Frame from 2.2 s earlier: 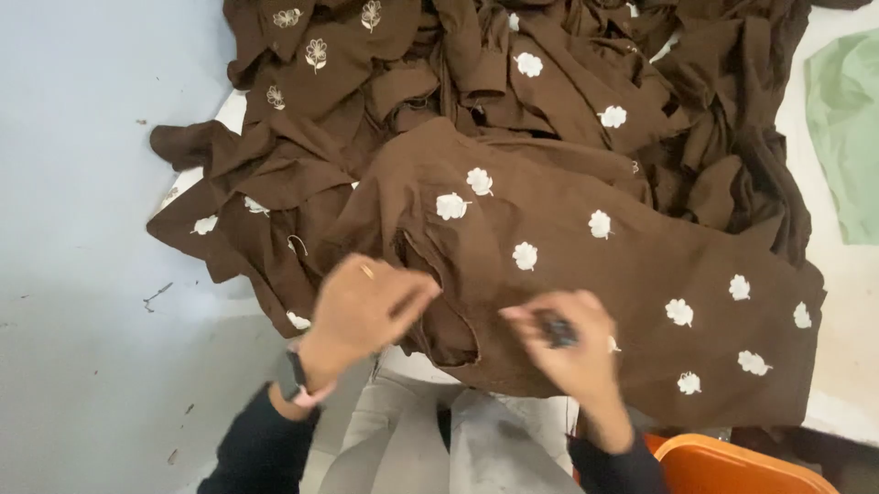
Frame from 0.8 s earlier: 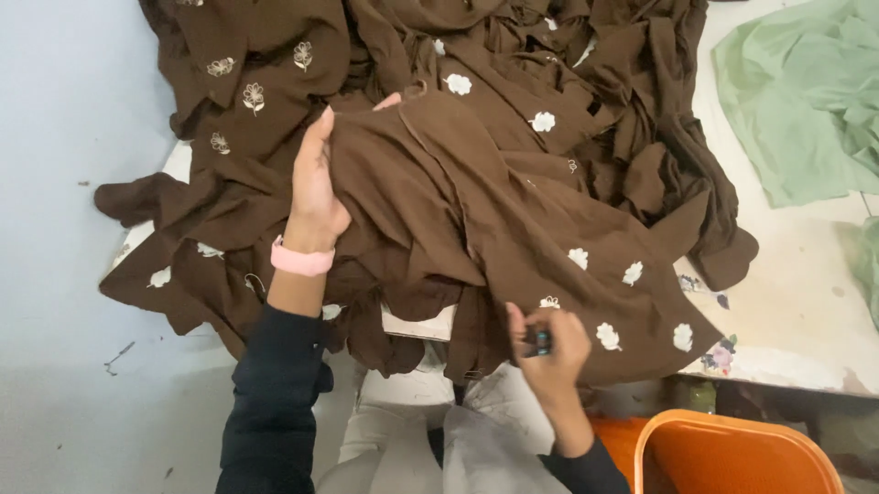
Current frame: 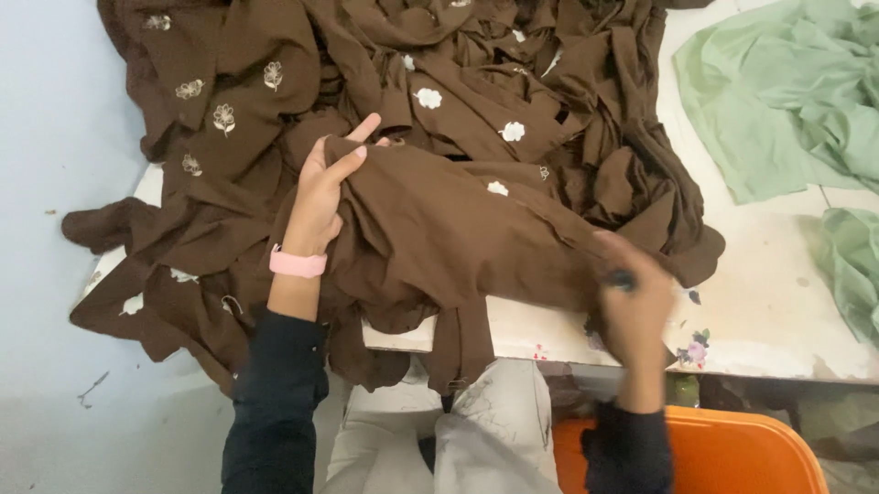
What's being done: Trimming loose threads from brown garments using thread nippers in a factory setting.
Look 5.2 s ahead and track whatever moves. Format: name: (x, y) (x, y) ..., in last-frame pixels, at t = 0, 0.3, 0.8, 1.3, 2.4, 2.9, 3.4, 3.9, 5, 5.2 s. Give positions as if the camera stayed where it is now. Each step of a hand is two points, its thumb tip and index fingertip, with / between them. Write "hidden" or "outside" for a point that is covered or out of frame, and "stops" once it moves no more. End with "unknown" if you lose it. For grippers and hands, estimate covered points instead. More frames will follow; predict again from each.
black and teal thread nippers: (618, 280) (519, 252) (536, 265) (509, 257) (676, 288) (677, 301) (642, 274) (529, 266) (579, 274) (556, 286)
brown garment with white embroidered flowers: (460, 240) (460, 235) (450, 239) (441, 245) (452, 252) (458, 254) (460, 240) stops
left hand: (363, 149)/(348, 151) (360, 156)/(343, 156) (349, 163)/(335, 165) (335, 177)/(323, 178) (460, 237)/(424, 224) (457, 285)/(418, 280) (456, 295)/(418, 296) (455, 304)/(416, 306) (499, 298)/(463, 293) (503, 303)/(472, 296)
right hand: (605, 277)/(594, 234) (534, 260)/(521, 206) (541, 276)/(546, 229) (517, 272)/(515, 221) (685, 242)/(674, 256) (682, 262)/(675, 273) (619, 260)/(643, 249) (527, 268)/(528, 255) (562, 278)/(574, 260) (542, 295)/(554, 277)

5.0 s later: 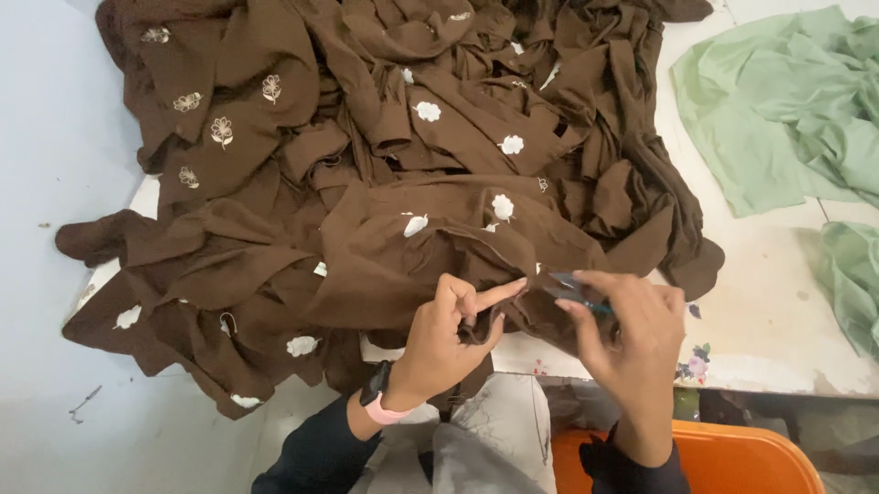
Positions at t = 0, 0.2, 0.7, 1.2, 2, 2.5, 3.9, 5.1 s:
black and teal thread nippers: (578, 295) (555, 307) (559, 317) (563, 349) (527, 334) (520, 405) (496, 369) (619, 272)
brown garment with white embroidered flowers: (453, 261) (454, 262) (459, 267) (455, 269) (449, 268) (448, 289) (446, 286) (391, 227)
left hand: (497, 318)/(461, 314) (501, 324)/(470, 317) (502, 330)/(459, 322) (490, 340)/(457, 299) (495, 341)/(467, 317) (450, 440)/(447, 413) (358, 296)/(346, 297) (130, 57)/(92, 21)
right hand: (561, 299)/(573, 280) (541, 315)/(553, 297) (545, 322)/(556, 305) (549, 334)/(535, 321) (531, 333)/(533, 319) (495, 422)/(491, 390) (488, 351)/(479, 342) (634, 259)/(626, 260)

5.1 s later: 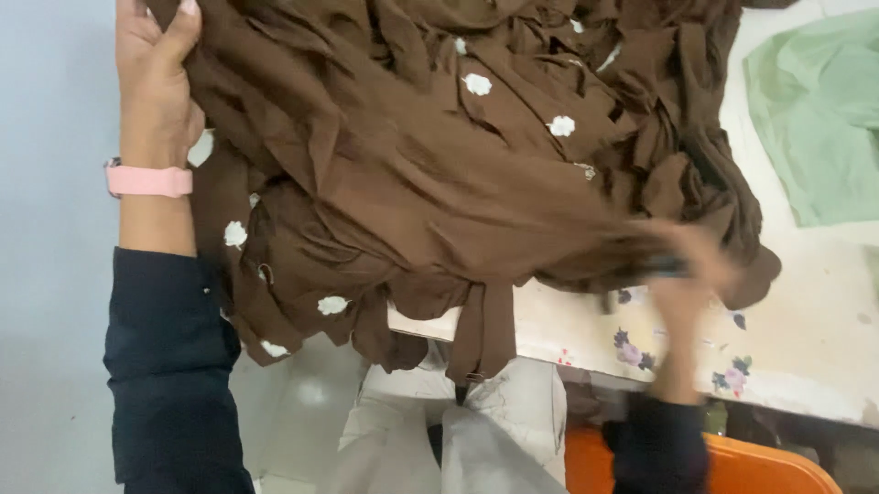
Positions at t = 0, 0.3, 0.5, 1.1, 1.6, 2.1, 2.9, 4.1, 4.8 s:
black and teal thread nippers: (665, 265) (667, 281) (671, 309) (705, 232) (528, 264) (856, 170) (555, 201) (649, 171) (571, 268)
brown garment with white embroidered flowers: (433, 192) (500, 193) (507, 234) (500, 245) (434, 212) (526, 228) (551, 250) stops
left hand: outside (358, 107)/(337, 62) (551, 275)/(568, 256) (366, 224)/(365, 220) (222, 169)/(283, 131) (306, 140)/(373, 109) (469, 276)/(485, 241) (429, 292)/(413, 292) (412, 279)/(402, 276)

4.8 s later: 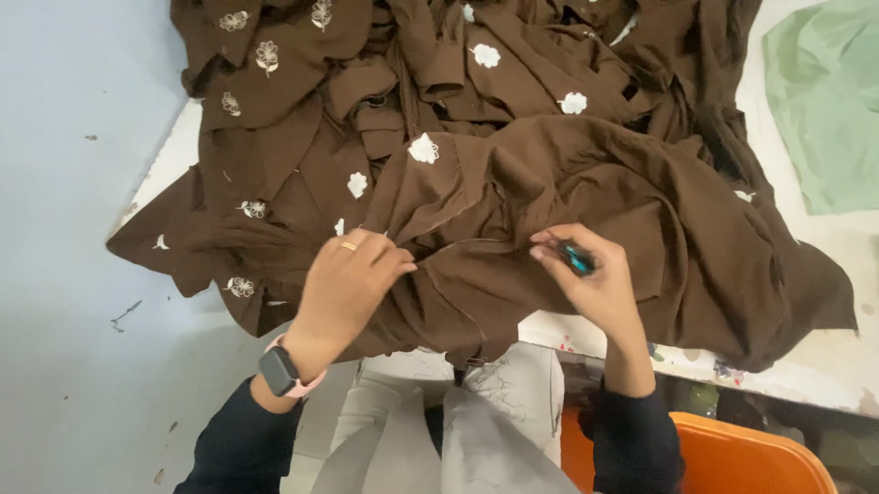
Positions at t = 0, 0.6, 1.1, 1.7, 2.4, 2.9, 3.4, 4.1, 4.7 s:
black and teal thread nippers: (573, 257) (481, 284) (426, 304) (546, 271) (495, 402) (553, 364) (564, 270) (536, 368) (548, 367)
brown garment with white embroidered flowers: (549, 240) (554, 237) (543, 236) (538, 239) (557, 265) (580, 263) (575, 264) (565, 259) (561, 258)
left hand: (409, 266)/(399, 262) (414, 280)/(410, 270) (406, 307)/(392, 308) (297, 358)/(305, 353) (389, 218)/(390, 202) (465, 234)/(460, 226) (472, 281)/(459, 228) (483, 280)/(455, 239) (476, 279)/(436, 237)
right hand: (530, 261)/(531, 239) (471, 300)/(475, 268) (432, 312)/(434, 299) (517, 273)/(537, 251) (511, 406)/(486, 395) (514, 357)/(516, 322) (515, 257)/(528, 239) (502, 345)/(499, 353) (493, 354)/(495, 336)

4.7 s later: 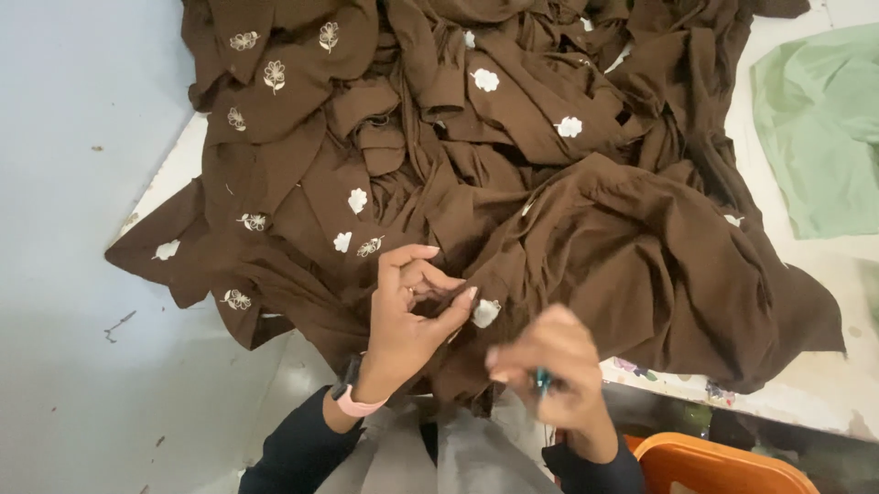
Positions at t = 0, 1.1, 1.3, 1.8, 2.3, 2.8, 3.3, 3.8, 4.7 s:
black and teal thread nippers: (543, 381) (523, 313) (561, 311) (541, 374) (543, 341) (550, 344) (530, 362) (524, 378) (545, 418)
brown garment with white embroidered flowers: (556, 274) (550, 282) (549, 280) (548, 275) (548, 275) (555, 274) (550, 289) (544, 312) (548, 309)
left hand: (473, 294)/(434, 253) (489, 320)/(468, 270) (497, 329)/(483, 309) (474, 320)/(489, 326) (477, 327)/(491, 334) (488, 324)/(500, 332) (502, 353)/(494, 362) (501, 379)/(495, 392) (498, 373)/(494, 396)
right hand: (489, 368)/(491, 351) (518, 304)/(508, 300) (519, 292)/(516, 292) (501, 343)/(498, 348) (533, 348)/(548, 335) (539, 345)/(555, 337) (529, 359)/(539, 352) (536, 380)/(544, 373) (528, 365)/(524, 363)

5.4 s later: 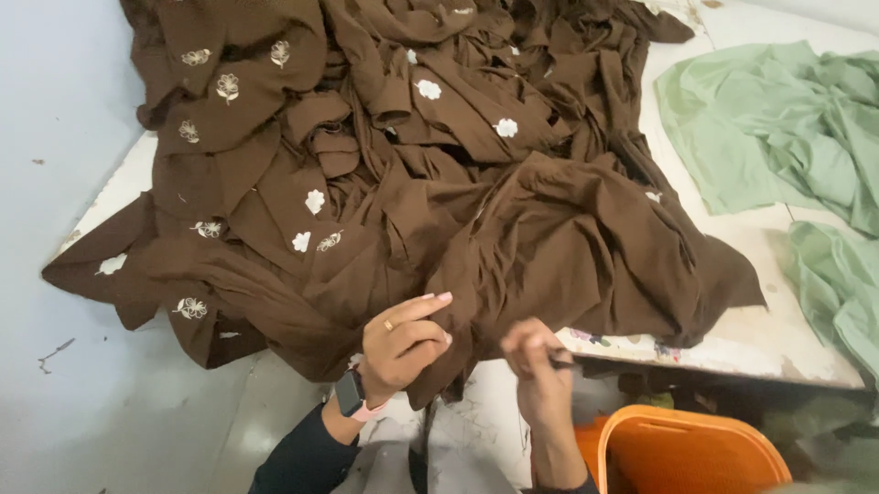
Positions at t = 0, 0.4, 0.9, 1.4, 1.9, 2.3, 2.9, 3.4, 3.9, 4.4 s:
black and teal thread nippers: (556, 361) (532, 355) (558, 411) (540, 449) (488, 418) (562, 420) (522, 452) (551, 412) (525, 410) (527, 418)
brown garment with white embroidered flowers: (494, 268) (493, 278) (496, 282) (496, 293) (495, 294) (491, 295) (494, 306) (492, 295) stops
left hand: (450, 328)/(439, 349) (522, 475)/(500, 452) (484, 363)/(492, 331) (482, 364)/(484, 349) (484, 376)/(483, 370) (485, 367)/(491, 374) (485, 384)/(490, 378) (476, 379)/(489, 387) (474, 395)/(490, 395) (486, 396)/(491, 382)
right hand: (522, 340)/(506, 343) (498, 338)/(511, 361) (516, 376)/(528, 364) (512, 418)/(506, 411) (503, 373)/(503, 373) (532, 390)/(527, 397) (514, 402)/(511, 398) (519, 404)/(543, 385) (504, 402)/(515, 395) (507, 409)/(525, 406)

